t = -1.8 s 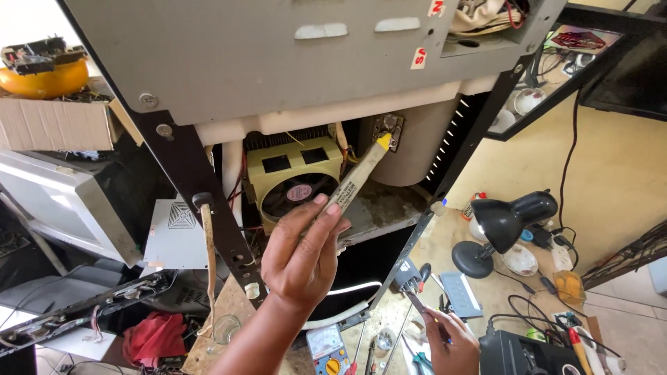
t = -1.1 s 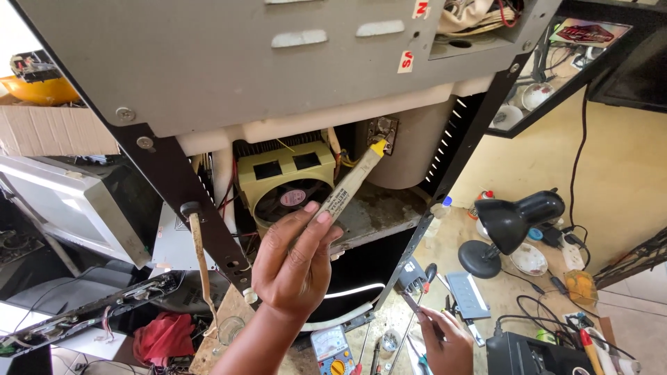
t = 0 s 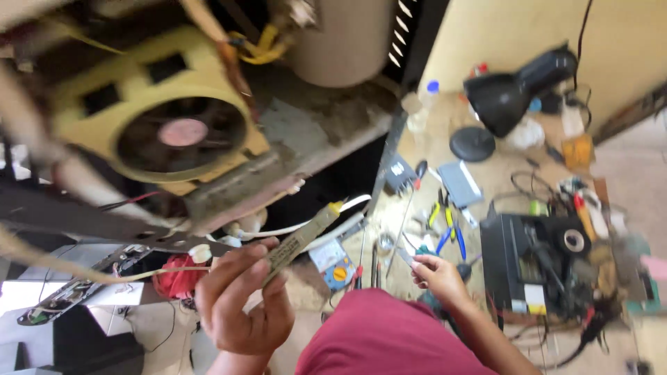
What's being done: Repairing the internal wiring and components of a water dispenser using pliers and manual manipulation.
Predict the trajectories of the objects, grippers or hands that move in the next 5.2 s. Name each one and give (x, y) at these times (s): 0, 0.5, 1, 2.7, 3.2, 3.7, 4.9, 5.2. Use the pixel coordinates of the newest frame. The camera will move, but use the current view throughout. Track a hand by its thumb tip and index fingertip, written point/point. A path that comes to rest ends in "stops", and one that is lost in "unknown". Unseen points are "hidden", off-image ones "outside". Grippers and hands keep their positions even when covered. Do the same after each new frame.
gray utility knife with yellow tip: (302, 237) (353, 275) (370, 284) hidden hidden hidden hidden hidden
small flat metal blade: (406, 257) (413, 267) (434, 288) hidden hidden hidden hidden hidden
left hand: (275, 279)/(260, 266) (341, 283)/(337, 279) (356, 294)/(352, 297) (309, 279)/(304, 278) (382, 111)/(300, 43) (408, 115)/(380, 66) (325, 11)/outside outside
right hand: (414, 265)/(412, 260) (415, 277)/(416, 271) (428, 289)/(429, 284) unknown

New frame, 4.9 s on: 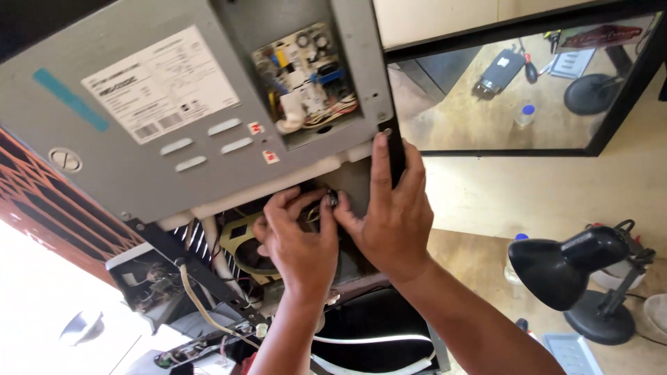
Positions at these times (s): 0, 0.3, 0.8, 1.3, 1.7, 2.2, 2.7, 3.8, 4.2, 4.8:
left hand: (325, 202)/(296, 193) (332, 198)/(305, 197) (338, 206)/(316, 206) (333, 205)/(312, 209) (331, 201)/(309, 209) (328, 200)/(307, 208) (331, 201)/(311, 213) unknown
right hand: (344, 185)/(381, 139) (352, 183)/(386, 147) (356, 191)/(388, 153) (349, 187)/(386, 151) (352, 183)/(383, 148) (351, 186)/(382, 148) (355, 185)/(386, 150) (413, 370)/(409, 356) outside outside

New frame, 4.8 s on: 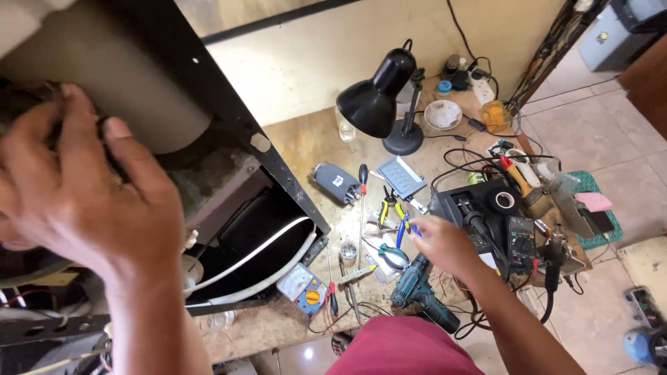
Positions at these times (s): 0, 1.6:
black desk lamp: (375, 99) (396, 71)
left hand: (98, 113)/(74, 81) (138, 139)/(140, 173)
right hand: (413, 238)/(409, 223) (432, 59)/(423, 52)

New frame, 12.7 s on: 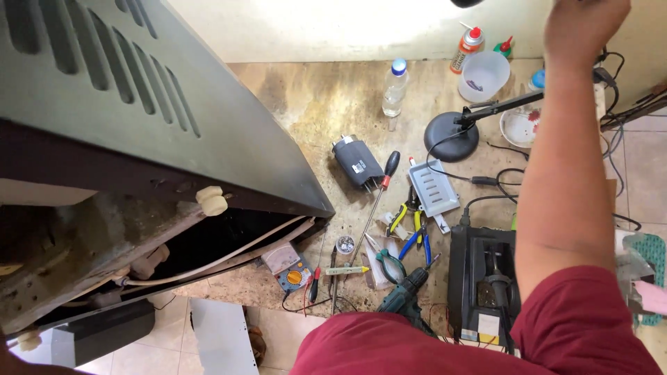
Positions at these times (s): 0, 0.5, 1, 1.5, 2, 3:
black desk lamp: hidden (516, 7) (424, 104) stops
yellow-handled wire stripper pliers: (409, 210) (409, 210) (409, 210) (393, 217) (379, 238) outside

